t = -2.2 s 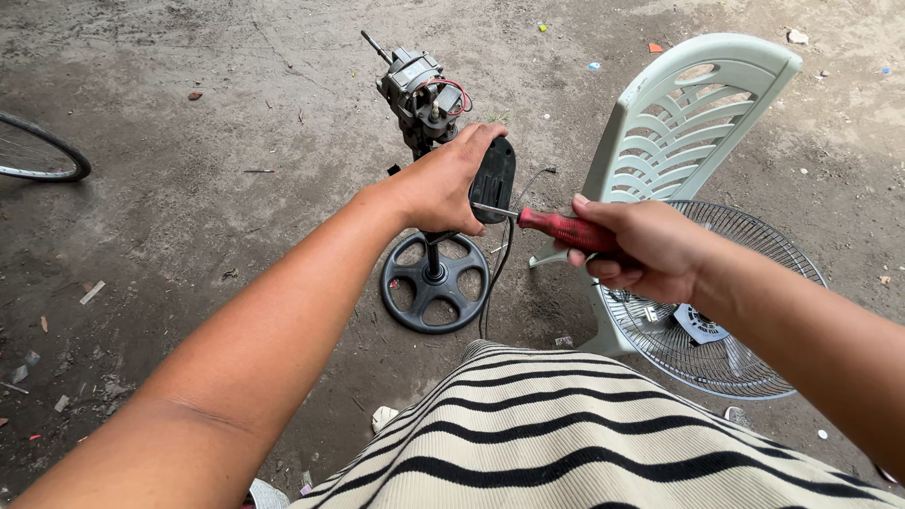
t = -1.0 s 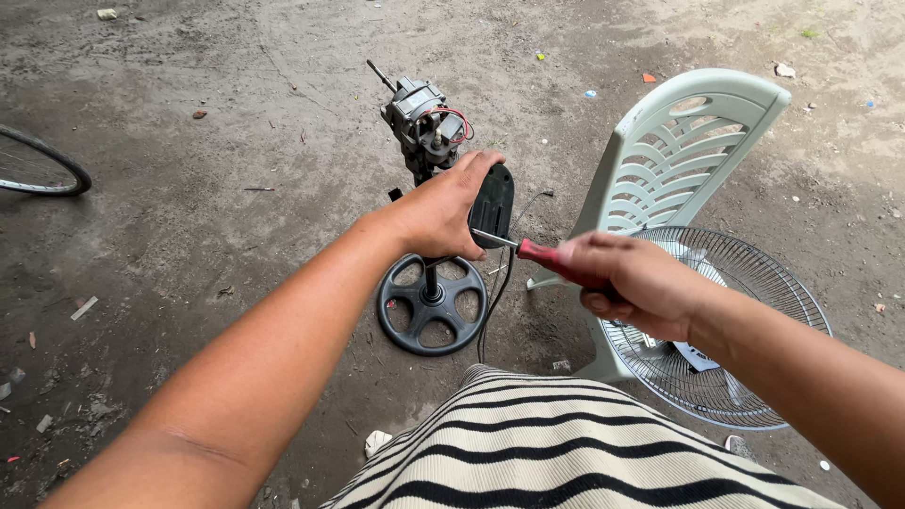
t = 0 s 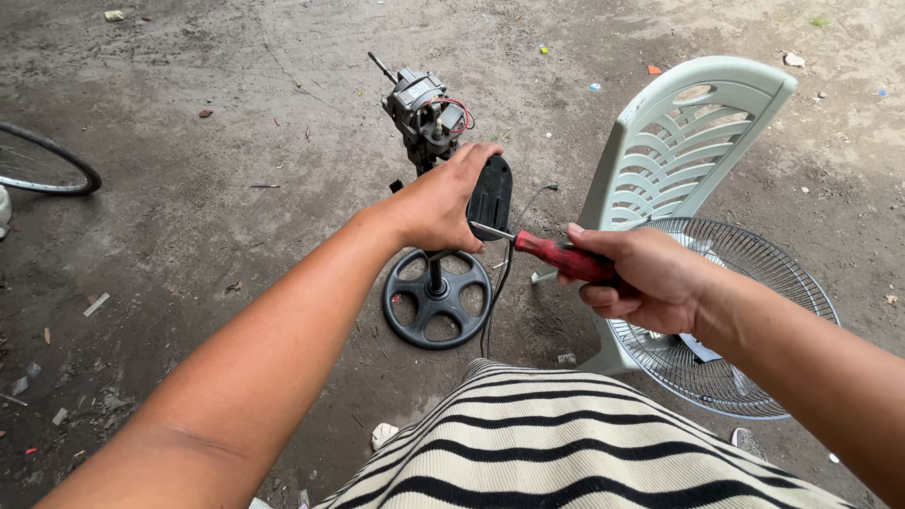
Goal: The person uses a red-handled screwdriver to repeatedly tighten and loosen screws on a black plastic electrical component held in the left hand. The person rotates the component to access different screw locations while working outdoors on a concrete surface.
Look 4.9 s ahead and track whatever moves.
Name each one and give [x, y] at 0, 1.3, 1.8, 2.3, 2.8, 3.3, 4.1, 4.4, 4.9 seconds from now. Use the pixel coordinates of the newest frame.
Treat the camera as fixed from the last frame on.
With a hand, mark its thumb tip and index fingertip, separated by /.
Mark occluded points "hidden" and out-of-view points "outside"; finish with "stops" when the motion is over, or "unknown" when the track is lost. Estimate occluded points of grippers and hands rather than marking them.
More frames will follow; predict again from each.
right hand: [567, 242]/[565, 263] [556, 243]/[562, 260] [551, 248]/[573, 229] [566, 249]/[576, 257] [574, 227]/[564, 260] [569, 266]/[584, 246] [569, 249]/[575, 266] [569, 254]/[576, 256] [571, 241]/[557, 266]

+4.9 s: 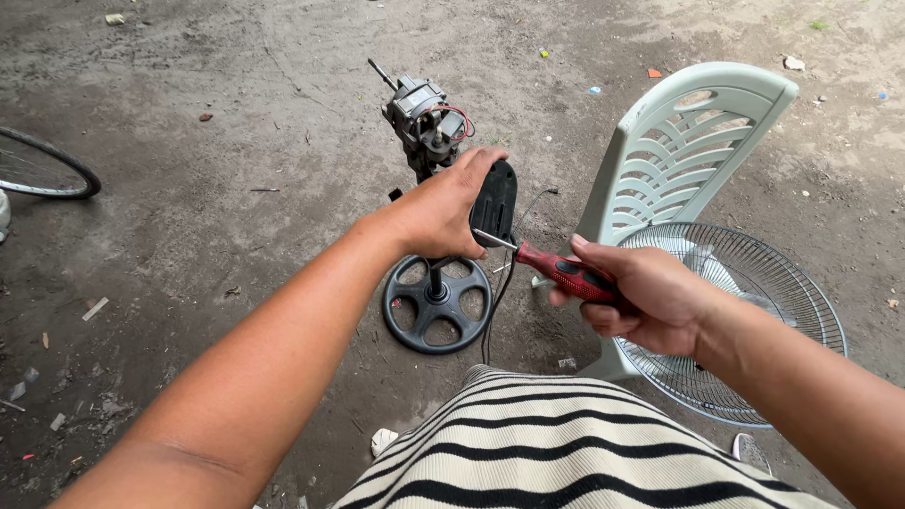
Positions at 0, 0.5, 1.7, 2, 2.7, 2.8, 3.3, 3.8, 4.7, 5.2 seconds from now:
red-handled screwdriver: [547, 264] [544, 247] [568, 243] [568, 259] [565, 258] [566, 255] [566, 266] [567, 257] [570, 271] [570, 260]
right hand: [573, 249]/[559, 274] [572, 251]/[568, 265] [589, 262]/[595, 242] [579, 271]/[589, 269] [581, 270]/[595, 273] [588, 268]/[604, 264] [581, 266]/[584, 295] [580, 280]/[596, 262] [594, 257]/[586, 293] [587, 287]/[601, 266]

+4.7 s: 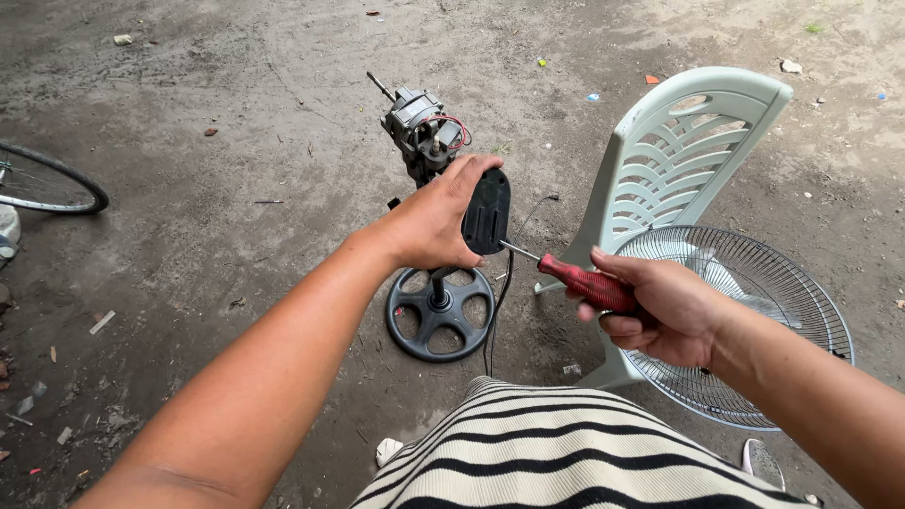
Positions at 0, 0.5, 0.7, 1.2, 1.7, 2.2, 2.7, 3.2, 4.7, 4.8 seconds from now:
right hand: [592, 260]/[585, 296] [585, 289]/[599, 269] [587, 275]/[585, 286] [589, 292]/[607, 279] [599, 265]/[585, 295] [597, 282]/[605, 268] [611, 250]/[595, 280] [603, 273]/[611, 267] [599, 257]/[589, 281] [597, 274]/[595, 269]

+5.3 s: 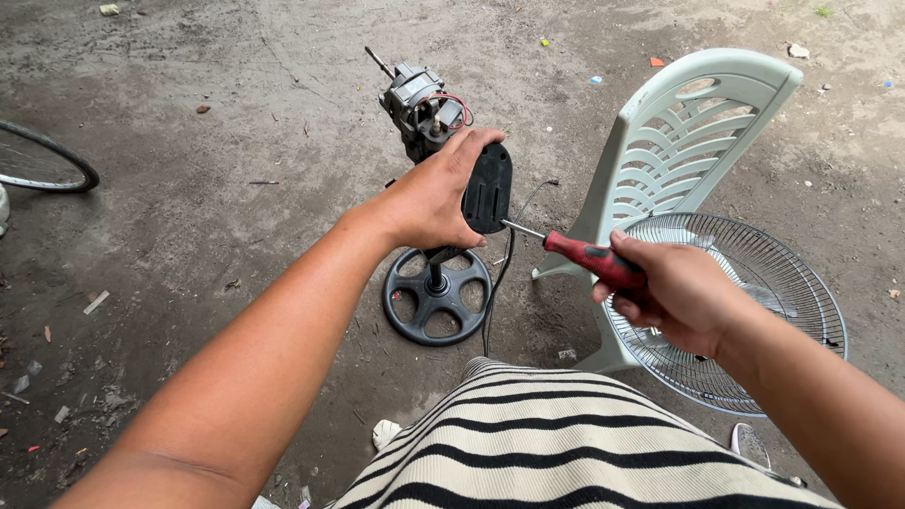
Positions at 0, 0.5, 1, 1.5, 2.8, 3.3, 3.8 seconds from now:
right hand: [594, 248]/[587, 260] [590, 271]/[600, 263] [607, 253]/[601, 269] [599, 264]/[602, 259] [606, 273]/[610, 259] [605, 249]/[593, 265] [601, 270]/[605, 263]

